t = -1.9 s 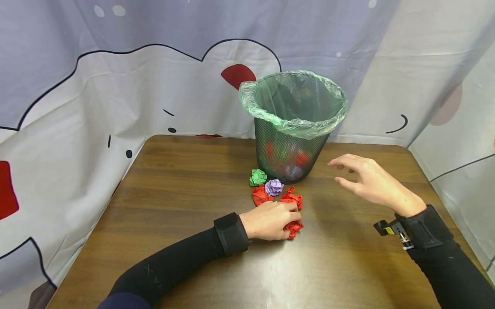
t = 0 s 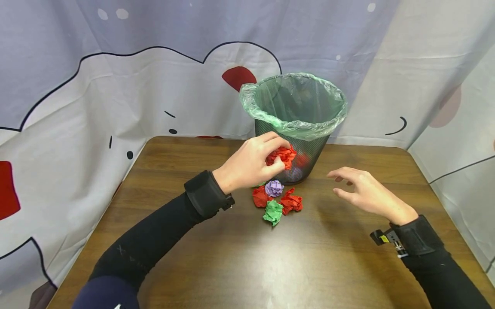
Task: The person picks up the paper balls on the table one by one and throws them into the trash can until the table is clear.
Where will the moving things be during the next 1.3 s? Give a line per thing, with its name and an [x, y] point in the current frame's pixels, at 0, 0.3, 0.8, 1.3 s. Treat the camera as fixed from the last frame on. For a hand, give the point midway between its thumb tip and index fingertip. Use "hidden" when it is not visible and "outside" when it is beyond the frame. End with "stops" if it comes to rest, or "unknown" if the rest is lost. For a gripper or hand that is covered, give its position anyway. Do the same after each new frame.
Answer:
red crumpled paper ball: [282, 157] [280, 137] [279, 100] [279, 78]
left hand: [280, 155] [278, 135] [277, 100] [278, 76]

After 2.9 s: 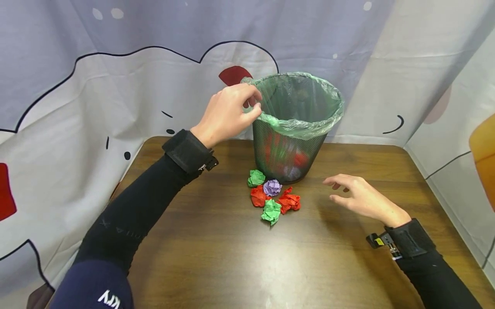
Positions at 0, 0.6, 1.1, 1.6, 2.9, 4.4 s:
red crumpled paper ball: [289, 202] [289, 202] [289, 202] [289, 202] [289, 203] [320, 155]
left hand: [256, 106] [248, 137] [251, 157] [249, 166] [250, 175] [248, 181]
right hand: [322, 189] [321, 191] [317, 192] [307, 195] [285, 203] [316, 157]

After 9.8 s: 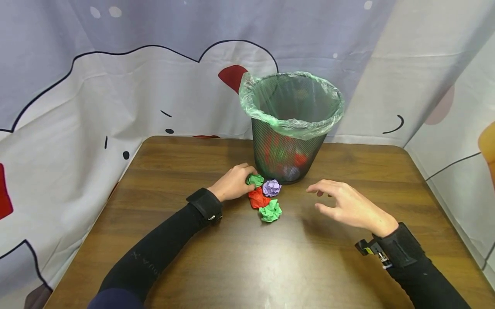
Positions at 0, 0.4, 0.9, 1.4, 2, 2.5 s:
green crumpled paper ball: [255, 181] [253, 177] [254, 168] [255, 151] [263, 120] [269, 86]
left hand: [253, 180] [250, 176] [250, 168] [250, 151] [255, 119] [262, 87]

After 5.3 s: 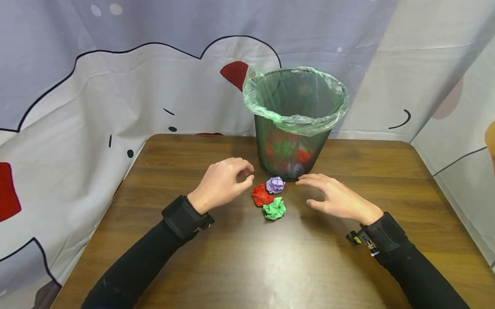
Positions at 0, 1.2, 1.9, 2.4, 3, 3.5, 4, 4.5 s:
purple crumpled paper ball: [275, 185] [272, 183] [278, 187] [287, 191] [301, 172] [312, 148] [321, 99] [325, 69]
left hand: [249, 175] [248, 181] [246, 183] [247, 183] [248, 186] [249, 187] [248, 189] [248, 191]
right hand: [299, 192] [272, 187] [273, 191] [282, 192] [294, 177] [306, 153] [314, 107] [317, 78]

